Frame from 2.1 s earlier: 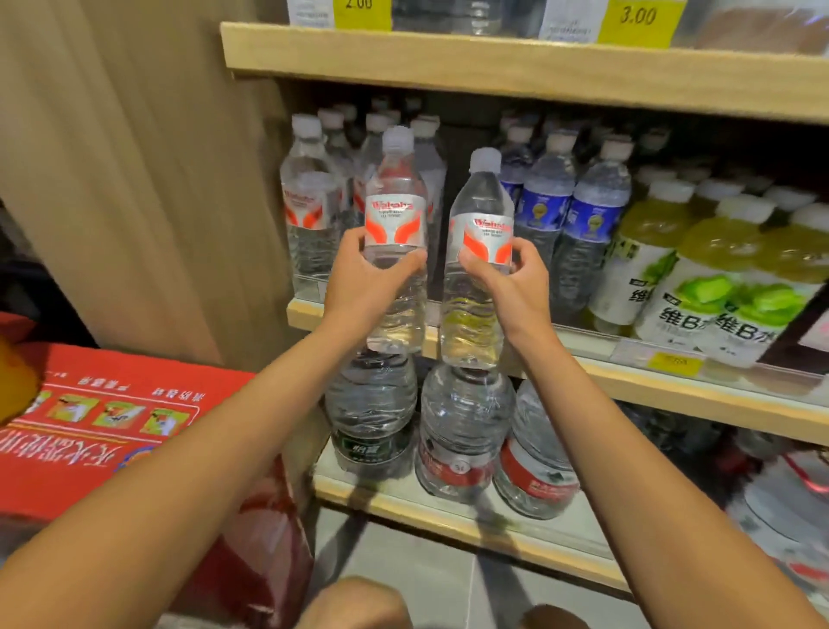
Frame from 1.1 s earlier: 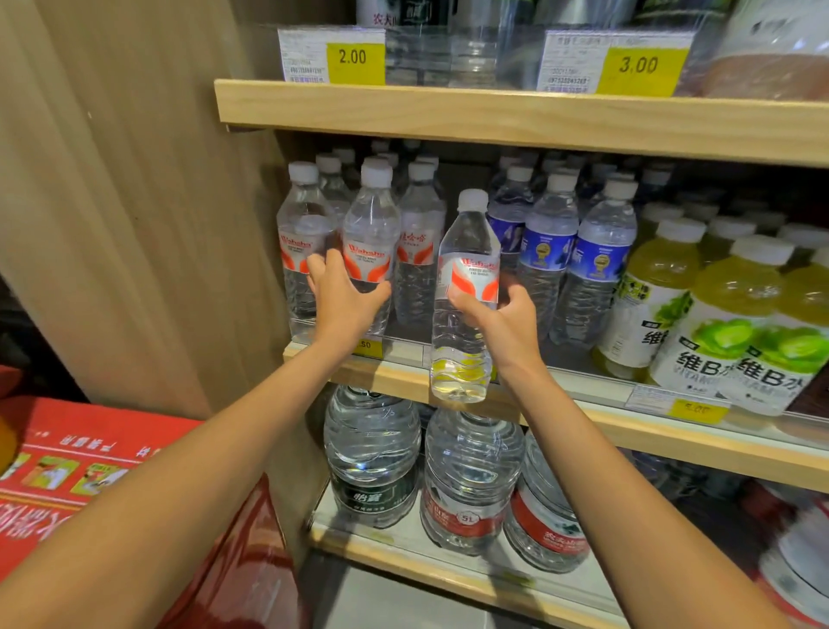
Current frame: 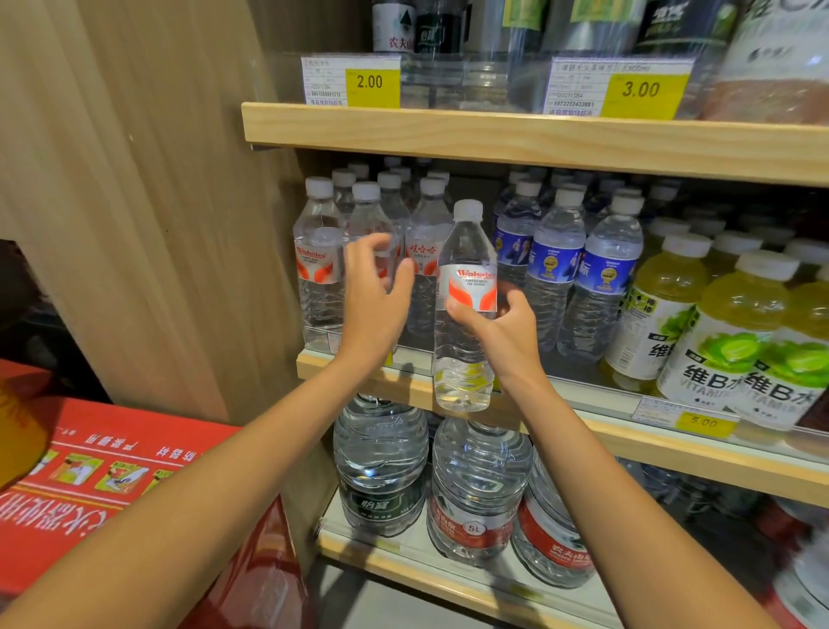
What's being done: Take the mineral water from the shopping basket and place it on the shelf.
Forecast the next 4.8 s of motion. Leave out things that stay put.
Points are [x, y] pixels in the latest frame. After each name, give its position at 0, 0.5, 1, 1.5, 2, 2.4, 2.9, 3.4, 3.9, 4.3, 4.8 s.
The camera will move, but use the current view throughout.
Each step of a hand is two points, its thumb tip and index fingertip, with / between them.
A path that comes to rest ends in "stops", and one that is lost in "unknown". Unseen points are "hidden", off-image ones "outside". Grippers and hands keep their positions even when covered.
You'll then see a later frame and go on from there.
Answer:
Wahaha water bottle with red and white label: [466, 306] [460, 287] [449, 249] [423, 276] stops
left hand: [408, 258]/[392, 238] [469, 250]/[450, 235] [445, 255]/[423, 211] [402, 289]/[401, 248] [393, 290]/[394, 250] [395, 293]/[394, 250] [394, 293]/[393, 250] [403, 300]/[394, 255] [405, 386]/[389, 360] [425, 409]/[409, 374] [352, 428]/[336, 397]
right hand: [447, 303]/[484, 279] [448, 303]/[466, 275] [433, 279]/[471, 236] [404, 302]/[446, 265] [404, 302]/[423, 290] [404, 302]/[421, 286] [403, 303]/[424, 291] [410, 304]/[437, 269] [451, 373]/[473, 351] [467, 397]/[482, 371] [456, 455]/[515, 479]

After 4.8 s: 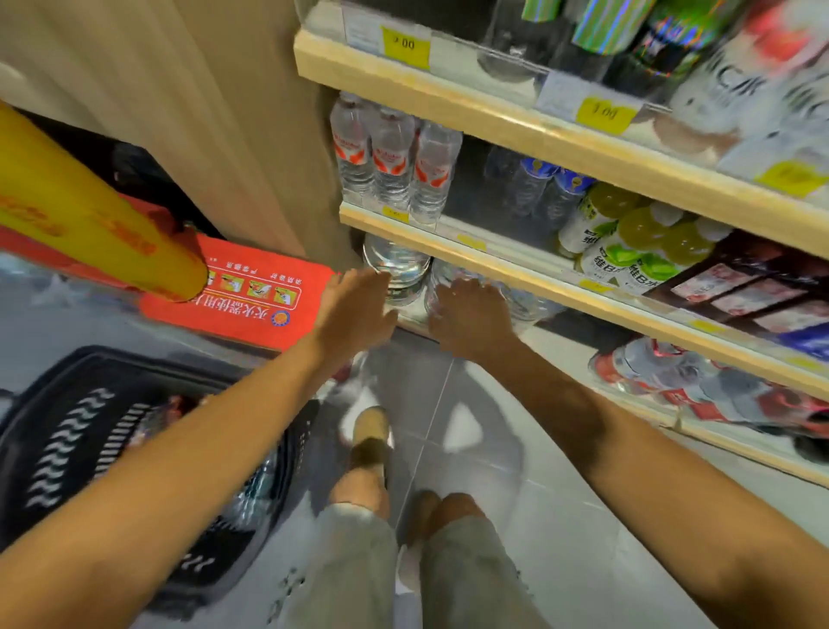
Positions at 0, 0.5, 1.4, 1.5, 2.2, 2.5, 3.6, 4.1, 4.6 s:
C'estbon water bottle with green label: hidden hidden [128, 467] [128, 467] [174, 456] [148, 471] [96, 493] [89, 604] [271, 585]
C'estbon water bottle with green label: hidden hidden [203, 459] [203, 459] [203, 459] [201, 457] [166, 486] [157, 599] outside
left hand: [391, 310]/[382, 289] [186, 436]/[176, 387] [94, 524]/[103, 492] [116, 509]/[121, 481] [196, 444]/[191, 411] [170, 461]/[165, 433] [103, 464]/[120, 455] [110, 550]/[147, 550] [284, 555]/[319, 534]
right hand: [434, 326]/[458, 331] [302, 422]/[316, 358] [140, 522]/[168, 511] [149, 509]/[178, 493] [204, 451]/[225, 434] [193, 447]/[227, 424] [143, 485]/[181, 455] [127, 582]/[154, 563] [350, 597]/[375, 562]

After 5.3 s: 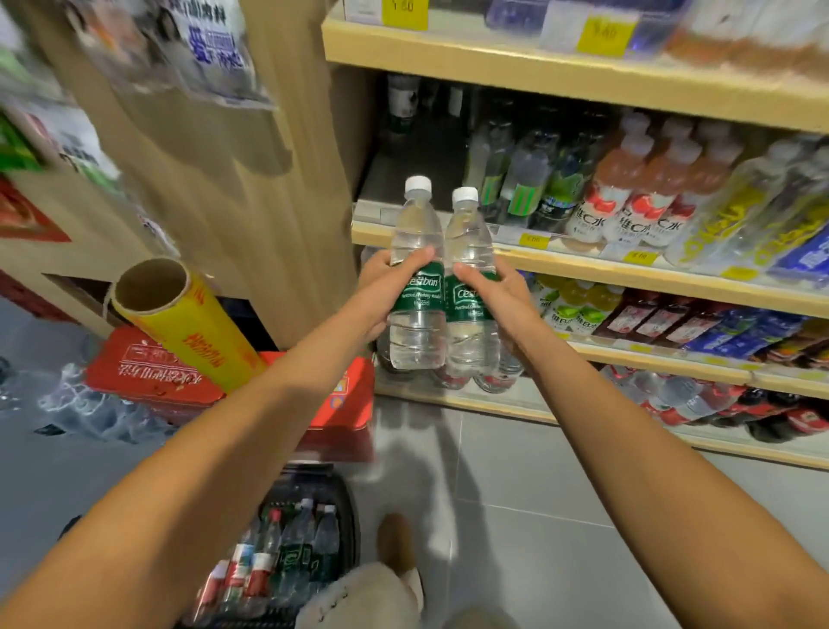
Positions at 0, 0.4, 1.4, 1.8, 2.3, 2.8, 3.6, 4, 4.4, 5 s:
C'estbon water bottle with green label: [417, 279] [415, 185] [418, 146] [413, 153] [407, 138] [392, 120] [383, 115] stops
C'estbon water bottle with green label: [470, 285] [465, 220] [458, 217] [451, 209] [456, 212] [449, 210] [439, 200] [436, 189] [427, 155] [420, 140]
left hand: [435, 255]/[430, 258] [436, 158]/[423, 170] [432, 139]/[404, 115] [422, 161]/[396, 144] [416, 168]/[390, 153] [400, 149]/[372, 140] [389, 144]/[366, 137] [406, 147]/[411, 145] [429, 177]/[420, 140] [420, 173]/[403, 136]
right hand: [446, 259]/[458, 257] [448, 201]/[469, 197] [442, 197]/[460, 207] [442, 187]/[462, 194] [449, 205]/[455, 203] [446, 202]/[450, 196] [436, 192]/[441, 187] [431, 181]/[434, 179] [418, 145]/[423, 144] [409, 163]/[434, 131]

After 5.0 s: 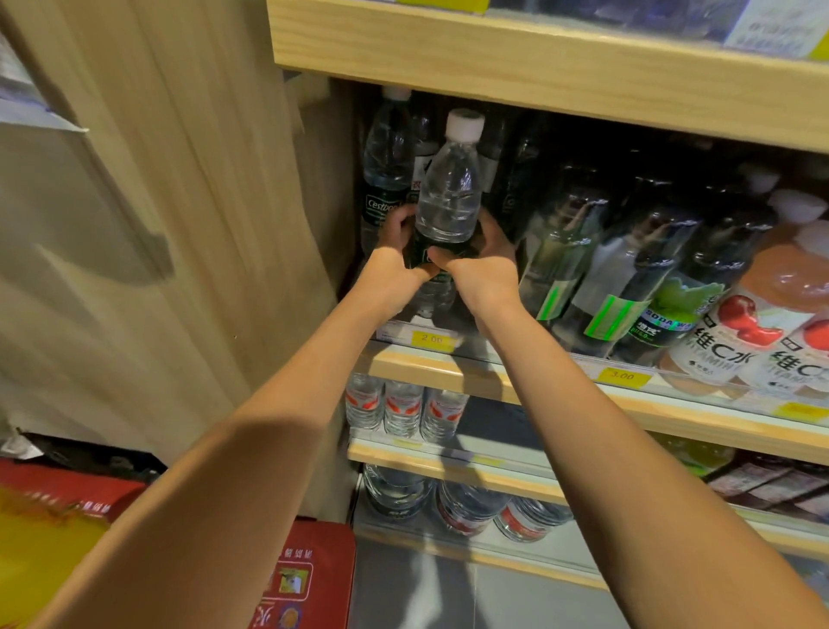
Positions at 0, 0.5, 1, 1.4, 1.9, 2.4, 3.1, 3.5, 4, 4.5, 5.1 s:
C'estbon water bottle with green label: [446, 218] [444, 216] [445, 191] [436, 183] [431, 183] [435, 180] [432, 180] [430, 203] stops
left hand: [442, 266]/[418, 212] [428, 285]/[412, 245] [407, 280]/[410, 228] [398, 275]/[405, 226] [395, 275]/[400, 223] [404, 277]/[405, 226] [408, 265]/[407, 230] [388, 279]/[379, 263] [385, 398]/[376, 345] outside outside
right hand: [426, 251]/[464, 206] [434, 270]/[455, 248] [435, 243]/[459, 225] [425, 231]/[439, 218] [420, 232]/[435, 217] [423, 244]/[431, 220] [425, 251]/[430, 229] [420, 283]/[435, 267] [447, 407]/[460, 368] outside outside

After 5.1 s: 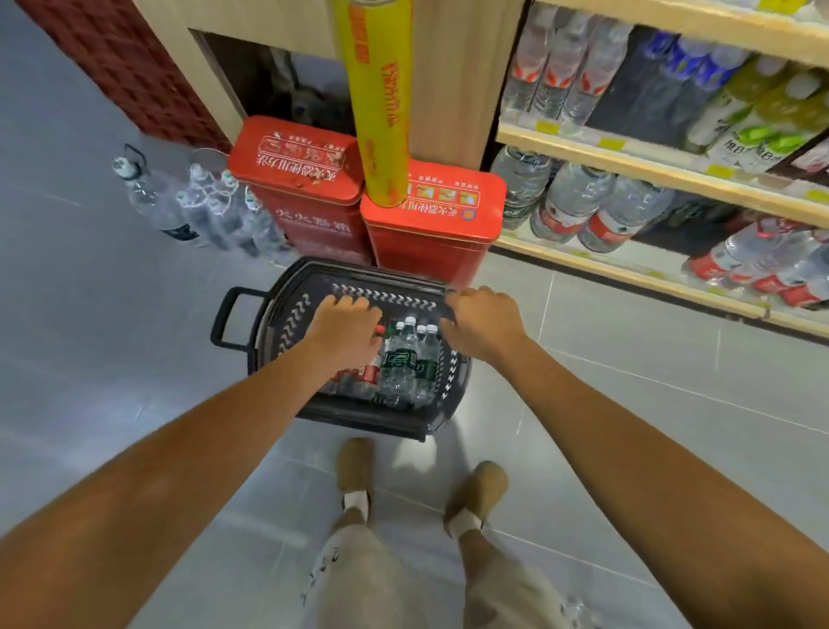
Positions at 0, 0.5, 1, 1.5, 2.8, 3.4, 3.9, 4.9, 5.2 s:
C'estbon water bottle with green label: [403, 358] [403, 358] [405, 354] [375, 358] [461, 341] [723, 139] outside outside outside
C'estbon water bottle with green label: [426, 367] [426, 367] [426, 367] [426, 365] [541, 358] [814, 147] outside outside outside
left hand: [378, 341]/[371, 316] [378, 365]/[375, 352] [417, 362]/[400, 333] [383, 363]/[371, 343] [483, 339]/[464, 330] [719, 135]/[725, 159] outside outside outside
right hand: [442, 311]/[451, 304] [410, 360]/[417, 349] [424, 366]/[433, 356] [409, 361]/[435, 360] [525, 341]/[542, 345] [817, 128]/[799, 134] outside outside outside

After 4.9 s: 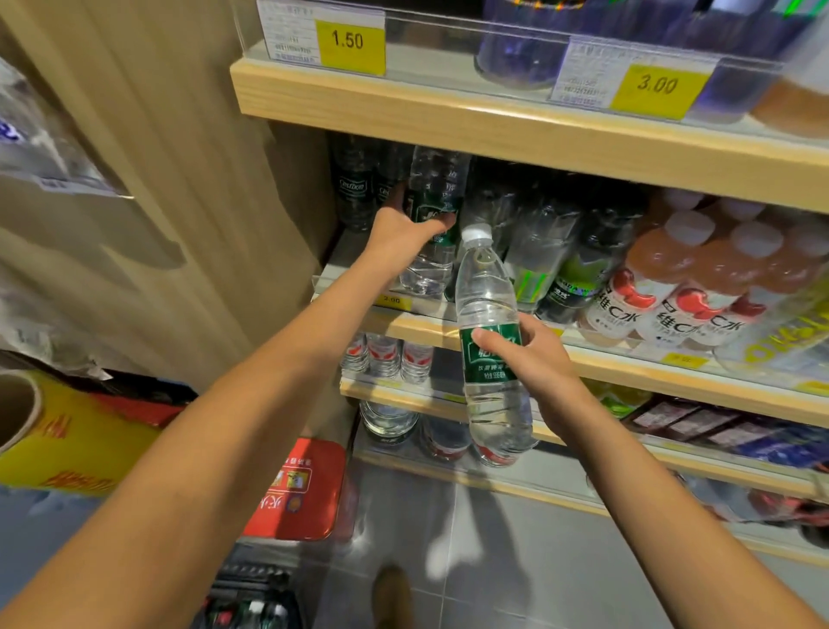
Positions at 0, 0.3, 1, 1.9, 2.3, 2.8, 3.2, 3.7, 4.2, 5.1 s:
C'estbon water bottle with green label: [433, 218] [428, 218] [431, 219] [440, 193] stops
C'estbon water bottle with green label: [492, 345] [478, 354] [473, 352] [484, 341] [488, 341] [486, 341] [442, 328] [383, 242] [355, 202] [334, 191]
left hand: [454, 216]/[406, 185] [443, 233]/[408, 196] [436, 246]/[414, 207] [447, 240]/[419, 237] [447, 232]/[422, 229] [437, 230]/[410, 221] [430, 274]/[434, 283] [381, 206]/[367, 203] [332, 246]/[337, 201] [319, 262]/[318, 210]
right hand: [472, 329]/[481, 316] [458, 342]/[467, 325] [458, 342]/[468, 327] [469, 336]/[477, 314] [474, 338]/[482, 315] [472, 336]/[479, 313] [423, 323]/[440, 302] [369, 272]/[377, 256] [346, 236]/[367, 227] [323, 238]/[347, 202]

